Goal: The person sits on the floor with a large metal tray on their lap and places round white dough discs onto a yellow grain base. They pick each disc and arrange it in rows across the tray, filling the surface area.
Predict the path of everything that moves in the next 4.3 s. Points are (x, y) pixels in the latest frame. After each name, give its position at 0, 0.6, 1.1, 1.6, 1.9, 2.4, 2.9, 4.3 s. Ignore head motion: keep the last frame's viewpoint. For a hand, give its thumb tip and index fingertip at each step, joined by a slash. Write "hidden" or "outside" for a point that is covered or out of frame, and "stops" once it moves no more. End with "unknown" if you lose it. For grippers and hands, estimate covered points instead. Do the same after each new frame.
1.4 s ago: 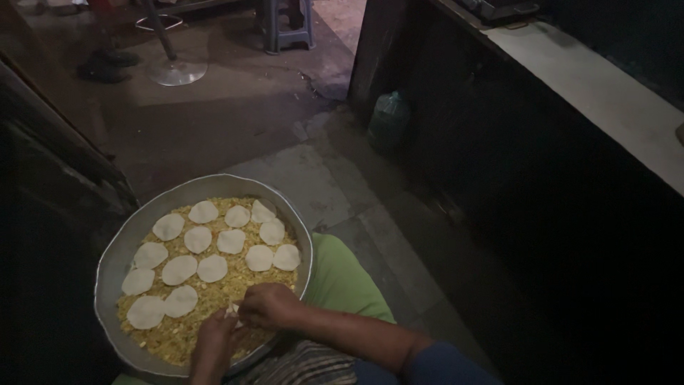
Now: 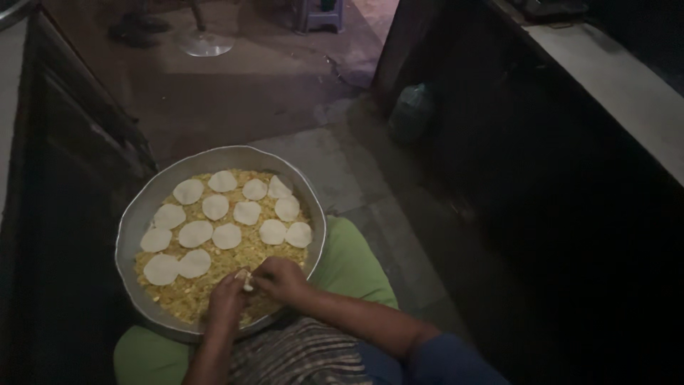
small white folded dumpling: (246, 280) (251, 286) (249, 286) (268, 269) (264, 284) stops
left hand: (243, 279)/(248, 272) (245, 280)/(253, 270) (245, 280)/(253, 275) (258, 265)/(266, 264) (261, 272)/(271, 276) (260, 269)/(269, 263) (263, 270)/(275, 272) (252, 262)/(274, 270)
right hand: (253, 284)/(256, 278) (257, 283)/(261, 276) (254, 286)/(257, 278) (272, 263)/(275, 262) (264, 283)/(264, 274) (265, 272)/(269, 270) (264, 280)/(266, 274) (271, 296)/(264, 271)

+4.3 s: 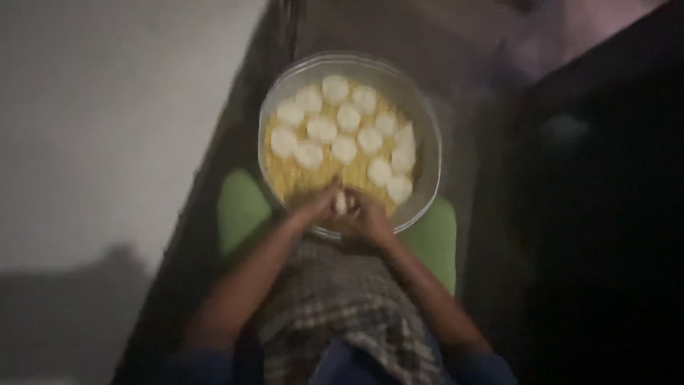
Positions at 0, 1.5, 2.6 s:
round white dough disc: (309, 155) (309, 155) (309, 131)
left hand: (339, 176)/(346, 194) (341, 180)/(339, 178) (335, 167)/(331, 158)
right hand: (343, 217)/(349, 192) (358, 141)/(356, 133) (321, 130)/(322, 126)

